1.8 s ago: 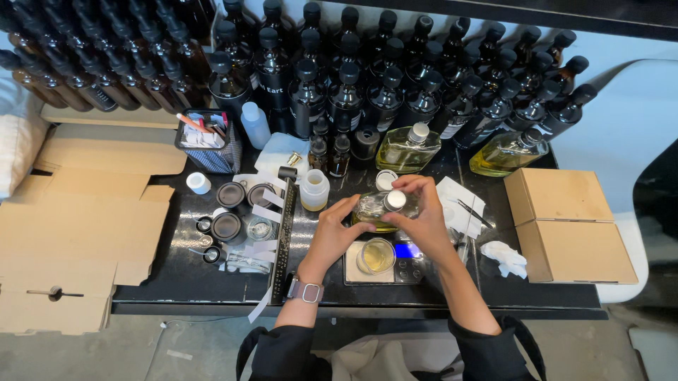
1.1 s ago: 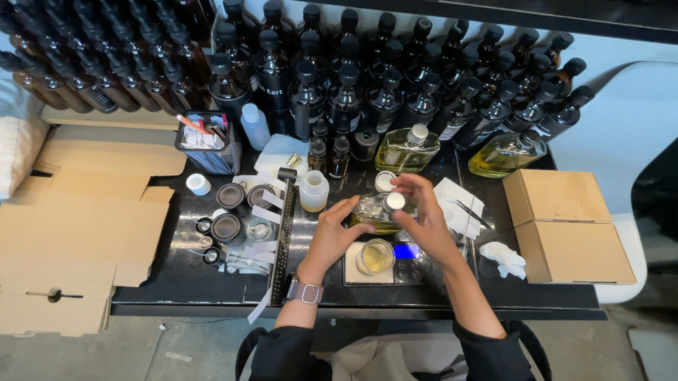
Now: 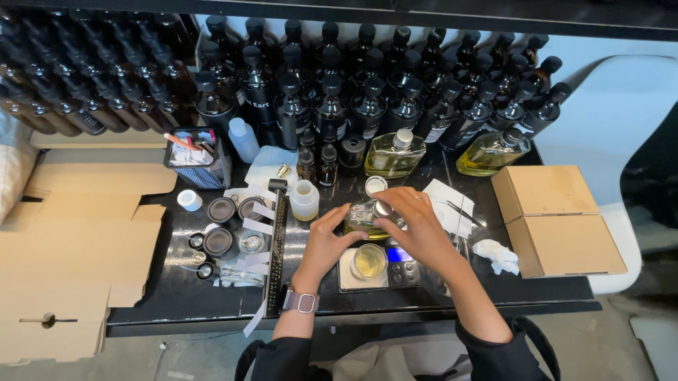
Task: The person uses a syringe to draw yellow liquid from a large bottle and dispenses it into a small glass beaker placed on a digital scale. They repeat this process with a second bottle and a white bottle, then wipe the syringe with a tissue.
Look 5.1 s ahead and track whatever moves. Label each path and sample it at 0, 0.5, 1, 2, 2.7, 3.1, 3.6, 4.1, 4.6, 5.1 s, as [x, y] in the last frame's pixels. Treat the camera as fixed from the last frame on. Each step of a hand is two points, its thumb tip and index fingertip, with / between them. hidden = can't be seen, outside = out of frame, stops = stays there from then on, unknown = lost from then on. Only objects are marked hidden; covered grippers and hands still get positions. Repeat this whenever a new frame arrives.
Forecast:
flat glass bottle of yellow liquid: [370, 219] [434, 180] [448, 159] [444, 150] stops
silver screw cap: [382, 208] [457, 161] [463, 144] [461, 134] stops
flat glass bottle of yellow liquid: [395, 156] [395, 156] [395, 156] [394, 152] [394, 147] [374, 208] [369, 217] stops
silver screw cap: [403, 138] [403, 138] [403, 138] [404, 137] [411, 134] [389, 191] [383, 205] stops
left hand: [368, 237]/[357, 206] [370, 234]/[358, 193] [367, 229]/[357, 195] [370, 228]/[356, 196] [364, 223]/[349, 195] [368, 229]/[344, 188] [368, 231]/[356, 199] stops
right hand: [374, 223]/[375, 200] [455, 172]/[448, 150] [465, 153]/[455, 135] [403, 142]/[401, 120] [405, 137]/[401, 122] [382, 197]/[378, 183] [375, 213]/[370, 197] [382, 208]/[373, 200] [392, 212]/[371, 199] [384, 213]/[366, 185]

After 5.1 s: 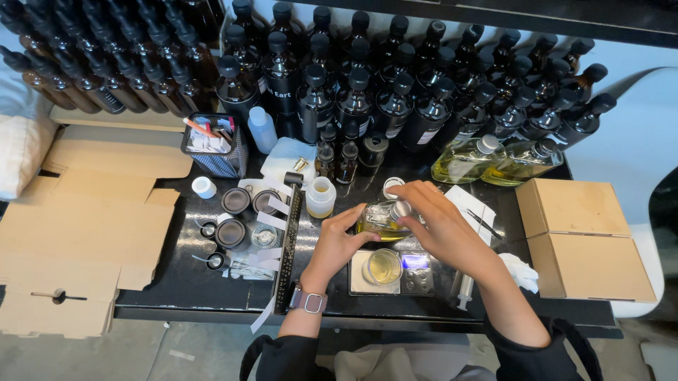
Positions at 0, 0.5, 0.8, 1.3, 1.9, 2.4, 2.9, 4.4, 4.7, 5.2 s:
silver screw cap: [400, 211] [402, 210] [401, 210] [401, 210] [440, 226] [429, 234] stops
clear syringe with long needle: [465, 289] [465, 289] [465, 289] [465, 289] [465, 289] [465, 289] [465, 289] [538, 244] [517, 233] [427, 186]
right hand: [400, 223]/[385, 193] [397, 226]/[394, 188] [396, 224]/[389, 198] [393, 228]/[390, 197] [439, 238]/[434, 217] [431, 247]/[427, 229] [477, 293]/[464, 288] [569, 258]/[557, 251] [564, 247]/[549, 233] [452, 169]/[435, 172]

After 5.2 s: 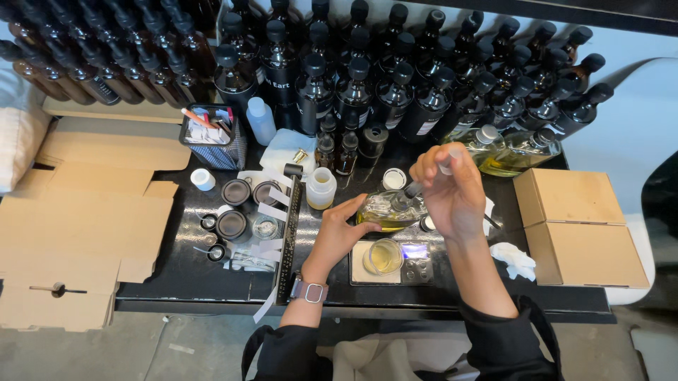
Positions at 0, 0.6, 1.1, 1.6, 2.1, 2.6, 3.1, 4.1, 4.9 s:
clear syringe with long needle: [432, 175] [427, 164] [445, 167] [508, 215] [460, 217] [452, 218] [533, 198] [424, 164] [497, 229]
right hand: [458, 157]/[440, 160] [445, 148]/[423, 137] [501, 149]/[441, 162] [560, 197]/[506, 238] [485, 197]/[452, 230] [468, 205]/[447, 212] [593, 189]/[546, 211] [448, 146]/[417, 158] [566, 224]/[496, 239]

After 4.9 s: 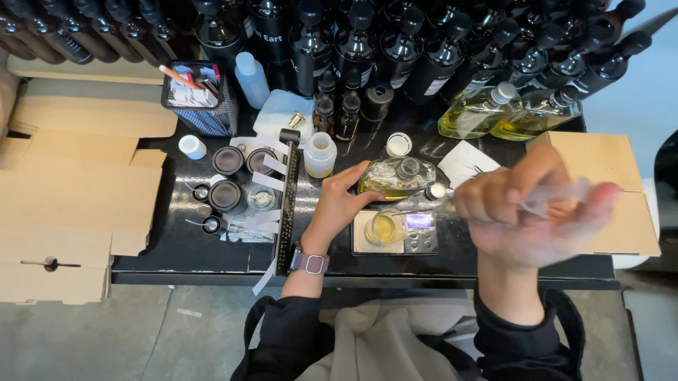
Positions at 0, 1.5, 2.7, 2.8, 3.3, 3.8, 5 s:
clear syringe with long needle: [524, 199] [598, 162] [441, 130] [442, 130] [589, 220] [475, 199] [540, 152]
right hand: [610, 193]/[522, 210] outside/[603, 170] [475, 110]/[434, 127] [476, 112]/[433, 130] outside/[590, 236] [516, 182]/[468, 210] [603, 135]/[546, 157]

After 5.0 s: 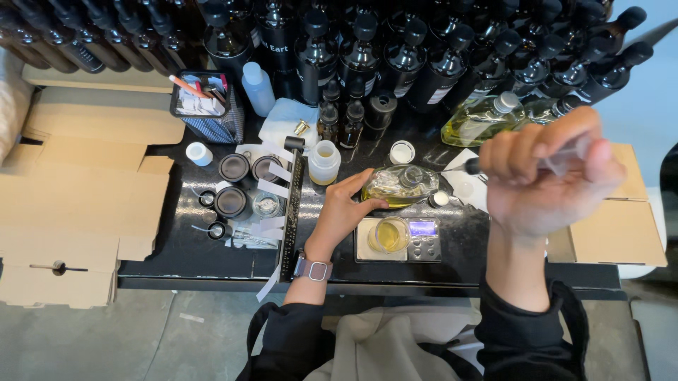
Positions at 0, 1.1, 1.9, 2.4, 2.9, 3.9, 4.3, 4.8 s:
clear syringe with long needle: [542, 161] [448, 139] [505, 208] [466, 204] [467, 203] [450, 140] [451, 136] [512, 142]
right hand: [604, 145]/[549, 166] [479, 121]/[440, 135] [568, 193]/[502, 212] [494, 186]/[456, 203] [485, 193]/[464, 199] [474, 129]/[447, 133] [484, 120]/[441, 130] [581, 133]/[507, 149]

